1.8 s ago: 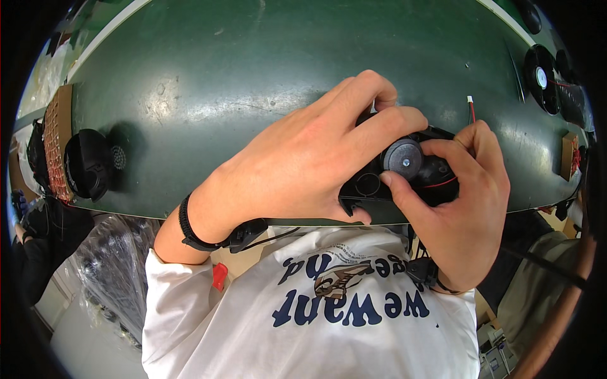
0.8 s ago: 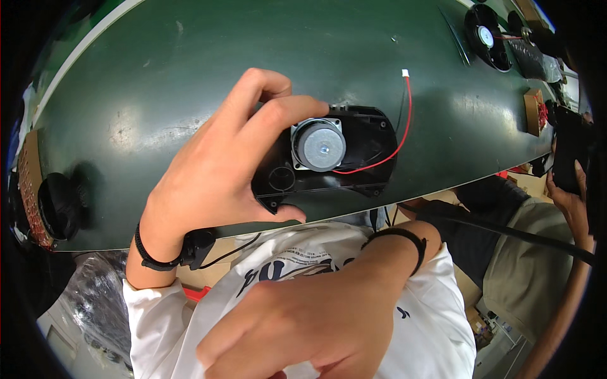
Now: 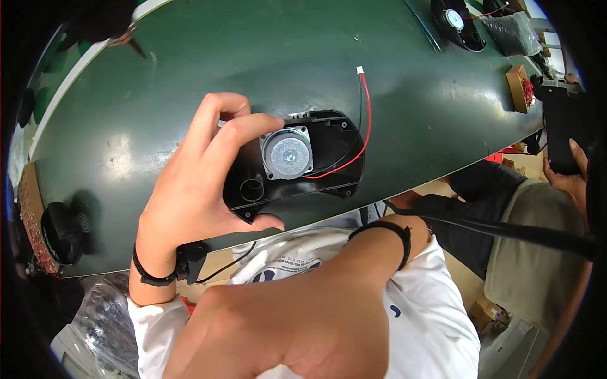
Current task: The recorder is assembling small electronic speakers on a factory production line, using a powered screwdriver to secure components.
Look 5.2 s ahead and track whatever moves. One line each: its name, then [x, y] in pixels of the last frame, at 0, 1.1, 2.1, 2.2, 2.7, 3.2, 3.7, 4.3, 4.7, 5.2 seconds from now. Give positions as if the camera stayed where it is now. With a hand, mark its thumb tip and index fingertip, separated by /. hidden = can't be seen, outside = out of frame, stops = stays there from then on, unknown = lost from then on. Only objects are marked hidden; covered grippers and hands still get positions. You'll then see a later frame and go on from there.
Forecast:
black speaker housing with silver driver and red wire: [294, 161] [281, 145] [284, 148] [285, 148] [270, 142] stops
left hand: [279, 225]/[272, 123] [270, 206]/[263, 110] [273, 197]/[262, 91] [274, 200]/[265, 89] [140, 157]/[99, 125] [120, 216]/[105, 217] [157, 124]/[137, 85] outside outside outside
right hand: outside [360, 45]/[359, 37] [370, 85]/[365, 79] [369, 94]/[360, 86] [356, 110]/[351, 96] [322, 134]/[329, 118] [332, 135]/[336, 124] [333, 144]/[337, 136] [330, 145]/[335, 137] [327, 149]/[332, 141]

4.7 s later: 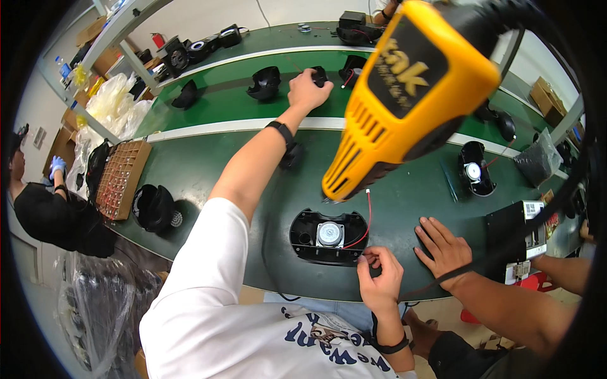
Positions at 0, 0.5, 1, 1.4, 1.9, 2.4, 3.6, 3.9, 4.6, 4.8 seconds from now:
black speaker housing with silver driver and red wire: [329, 238] [329, 238] [329, 238] [329, 238] [329, 238] [334, 242] [340, 250] [340, 253] [340, 249] [335, 247]
black speaker housing with silver driver and red wire: [315, 79] [303, 97] [261, 130] [255, 136] stops
yellow electric screwdriver: [408, 95] [408, 95] [408, 95] [408, 95] [408, 95] [426, 130] [530, 244] [534, 221] [477, 106] [477, 106]
black and silver screw feeder machine: [517, 239] [517, 239] [517, 239] [517, 239] [517, 239] [517, 239] [517, 239] [517, 239] [420, 184] [423, 168]
left hand: [329, 84]/[313, 73] [301, 95]/[290, 78] [264, 139]/[254, 111] [264, 148]/[246, 116] [292, 265]/[319, 193] [319, 268]/[333, 228] [323, 272]/[340, 255] [326, 275]/[340, 258] [325, 274]/[340, 254] [318, 277]/[327, 250]
right hand: [362, 258]/[366, 255] [359, 260]/[363, 256] [359, 259]/[363, 256] [362, 260]/[366, 257] [361, 273]/[365, 272] [396, 121]/[430, 81] [453, 233]/[480, 208] [451, 242]/[456, 197] [441, 183]/[449, 164] [432, 174]/[458, 125]

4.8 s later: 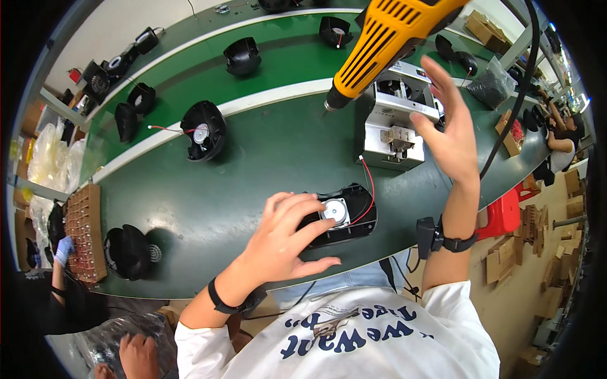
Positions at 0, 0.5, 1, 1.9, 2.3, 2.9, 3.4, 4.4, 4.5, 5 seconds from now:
black speaker housing with silver driver and red wire: [335, 216] [341, 210] [341, 210] [341, 210] [341, 210] [352, 206] stops
black speaker housing with silver driver and red wire: [335, 31] [335, 31] [344, 30] [317, 98] [315, 107] stops
yellow electric screwdriver: [394, 33] [515, 123] [501, 182] [494, 136] [506, 132] [509, 109] [509, 95] [475, 112] [474, 112] [464, 111]
left hand: [329, 252]/[329, 222] [323, 72]/[309, 50] [335, 48]/[329, 39] [295, 127]/[288, 118] [288, 157]/[286, 121] [342, 227]/[345, 200] [342, 239]/[357, 211] [340, 241]/[355, 216] [340, 241]/[355, 217] [344, 234]/[353, 220]
right hand: [411, 115]/[426, 64] [507, 121]/[481, 80] [463, 189]/[467, 167] [462, 149]/[466, 123] [481, 133]/[483, 113] [483, 107]/[480, 82] [487, 89]/[482, 66] [468, 87]/[450, 79] [469, 88]/[450, 79] [465, 112]/[453, 114]

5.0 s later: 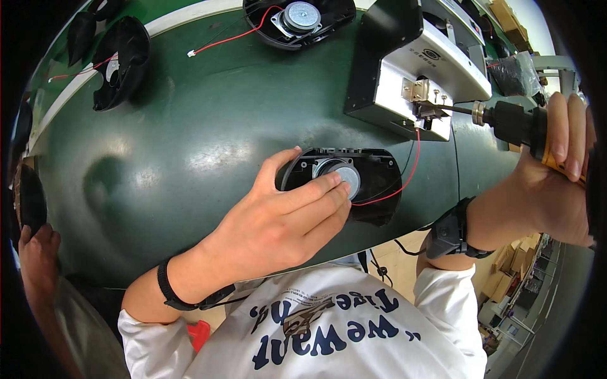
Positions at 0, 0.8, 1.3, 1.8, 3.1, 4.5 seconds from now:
black speaker housing with silver driver and red wire: [341, 185] [358, 186] [360, 185] [363, 183] stops
yellow electric screwdriver: [560, 137] [510, 183] [430, 156] [436, 169] [478, 181] [439, 180]
left hand: [320, 220]/[336, 206] [336, 221]/[341, 211] [342, 222]/[347, 205] [341, 222]/[343, 208] [340, 224]/[340, 210] [346, 234]/[340, 217]
right hand: [587, 171]/[571, 154] [460, 199]/[484, 181] [334, 188]/[375, 159] [401, 242]/[445, 204] [538, 203]/[518, 214] [496, 245]/[497, 179]

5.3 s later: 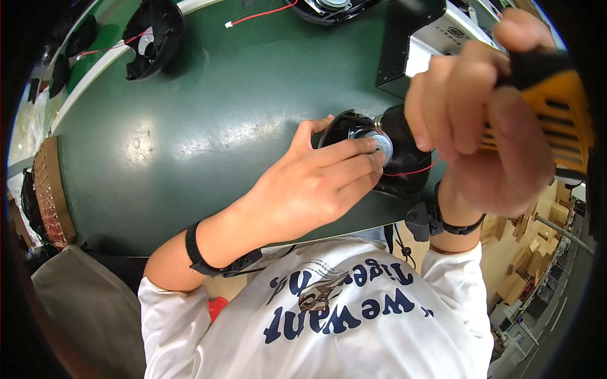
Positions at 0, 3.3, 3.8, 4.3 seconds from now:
yellow electric screwdriver: [517, 118] hidden hidden [499, 29]
left hand: [349, 186]/[373, 170] [326, 183]/[339, 173] [327, 181]/[344, 171] [321, 188]/[344, 166]

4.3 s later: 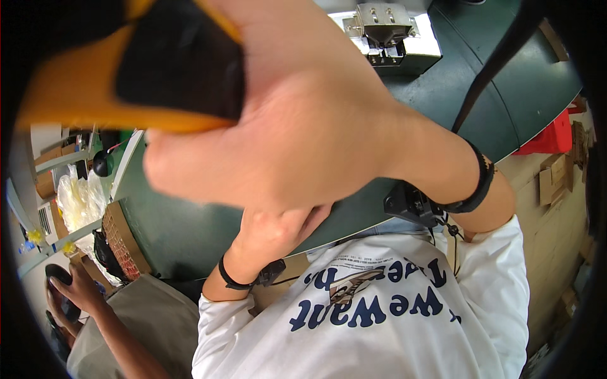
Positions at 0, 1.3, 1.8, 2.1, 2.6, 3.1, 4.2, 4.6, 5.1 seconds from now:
black speaker housing with silver driver and red wire: hidden [356, 150] [357, 151] [357, 149] [338, 147] [327, 140] [339, 135] stops
yellow electric screwdriver: [133, 71] [209, 149] [198, 163] [198, 163] hidden outside [309, 124] [303, 130] [299, 136]
left hand: [320, 198]/[324, 173] [354, 197]/[356, 169] [357, 202]/[358, 175] [355, 200]/[358, 171] [322, 197]/[336, 161] [317, 193]/[321, 154] [328, 176]/[328, 153] [328, 173]/[326, 152] [331, 180]/[331, 151]
right hand: [183, 134]/[204, 94] [208, 182]/[159, 129] [202, 191]/[161, 146] [203, 171]/[166, 127] unknown

